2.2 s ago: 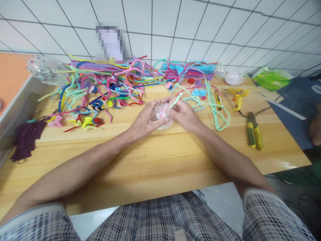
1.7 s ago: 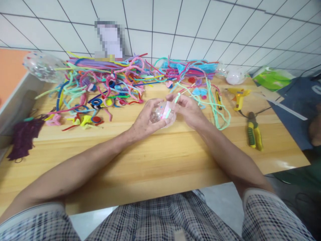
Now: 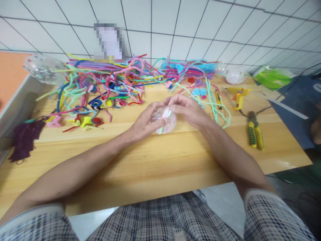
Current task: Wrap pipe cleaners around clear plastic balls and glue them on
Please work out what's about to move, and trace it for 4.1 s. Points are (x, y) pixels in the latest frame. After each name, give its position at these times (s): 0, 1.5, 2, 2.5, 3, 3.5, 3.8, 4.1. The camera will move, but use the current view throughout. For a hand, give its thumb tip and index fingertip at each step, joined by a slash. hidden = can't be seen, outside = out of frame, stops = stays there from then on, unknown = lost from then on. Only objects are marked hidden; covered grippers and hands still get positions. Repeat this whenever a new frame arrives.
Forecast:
short mint green pipe cleaner: (165, 121) (168, 115) (170, 112) (170, 114) stops
right hand: (168, 107)/(170, 107) (171, 103)/(175, 108) (173, 105)/(168, 110) (169, 106)/(170, 110) (166, 105)/(166, 108) (166, 106)/(167, 102) (165, 106)/(163, 99) (165, 106)/(164, 100)

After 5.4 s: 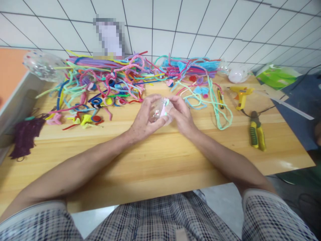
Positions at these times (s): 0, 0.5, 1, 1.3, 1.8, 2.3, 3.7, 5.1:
short mint green pipe cleaner: (166, 110) (166, 108) (165, 108) (165, 112) (165, 108) (166, 108) (159, 102) (158, 103)
left hand: (167, 118)/(162, 99) (167, 117)/(160, 98) (167, 118)/(161, 99) (169, 121)/(163, 101) (168, 120)/(162, 100) (166, 119)/(161, 101) (160, 112)/(154, 99) (161, 113)/(154, 99)
right hand: (164, 106)/(166, 100) (166, 106)/(165, 98) (169, 109)/(167, 102) (168, 115)/(166, 113) (171, 115)/(169, 112) (165, 113)/(166, 102) (155, 121)/(162, 101) (158, 123)/(155, 109)

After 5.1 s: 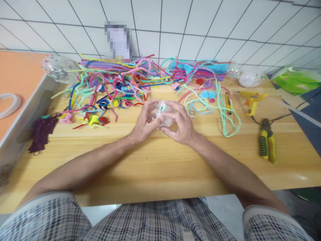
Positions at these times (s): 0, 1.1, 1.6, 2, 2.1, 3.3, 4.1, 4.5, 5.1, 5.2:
clear plastic ball with pink band: (163, 114) (163, 114) (165, 116) (165, 119) (164, 120) (172, 122) stops
short mint green pipe cleaner: (162, 108) (163, 107) (163, 109) (165, 113) (165, 113) (174, 116) stops
yellow hot glue gun: (253, 100) (253, 100) (253, 100) (252, 98) (250, 97) (199, 137) (198, 138) (199, 139) (201, 140) (199, 140)
left hand: (164, 119)/(159, 103) (165, 119)/(160, 103) (164, 117)/(158, 102) (166, 122)/(161, 106) (165, 123)/(161, 106) (170, 128)/(170, 110) stops
right hand: (161, 127)/(159, 114) (159, 126)/(159, 114) (173, 109)/(174, 104) (246, 106)/(252, 105) (244, 106)/(248, 105) (198, 140)/(190, 126) (199, 140)/(193, 128) stops

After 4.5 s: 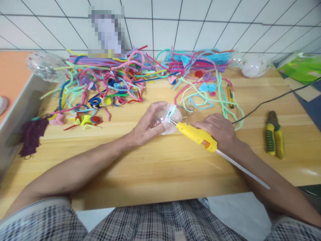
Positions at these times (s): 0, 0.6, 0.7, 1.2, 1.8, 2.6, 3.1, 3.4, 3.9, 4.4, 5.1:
right hand: (197, 137)/(190, 125) (199, 138)/(191, 125) (198, 139)/(190, 125) (195, 139)/(187, 125) (194, 138)/(186, 125) (194, 133)/(187, 119) (194, 139)/(186, 119) (194, 131)/(186, 118) (194, 138)/(185, 120) stops

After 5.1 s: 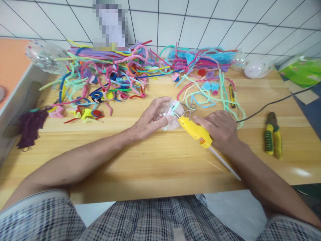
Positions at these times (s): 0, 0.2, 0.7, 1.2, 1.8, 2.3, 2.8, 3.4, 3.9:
yellow hot glue gun: (196, 131) (196, 132) (196, 131) (201, 134) stops
right hand: (196, 135)/(189, 118) (196, 134)/(188, 120) (198, 137)/(190, 117) (201, 133)/(191, 125) (200, 133)/(192, 127) stops

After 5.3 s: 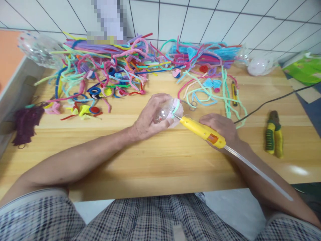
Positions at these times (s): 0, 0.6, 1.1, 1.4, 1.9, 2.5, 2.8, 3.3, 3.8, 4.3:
clear plastic ball with pink band: (170, 112) (170, 111) (170, 112) (170, 112) (170, 111) (170, 112) (170, 112) (165, 107) stops
left hand: (171, 123)/(172, 101) (171, 122)/(172, 100) (171, 123)/(173, 100) (171, 122)/(172, 100) (171, 122)/(173, 100) (171, 122)/(172, 101) (171, 122)/(172, 101) (171, 120)/(167, 95) (172, 121)/(166, 94) (173, 121)/(168, 96)

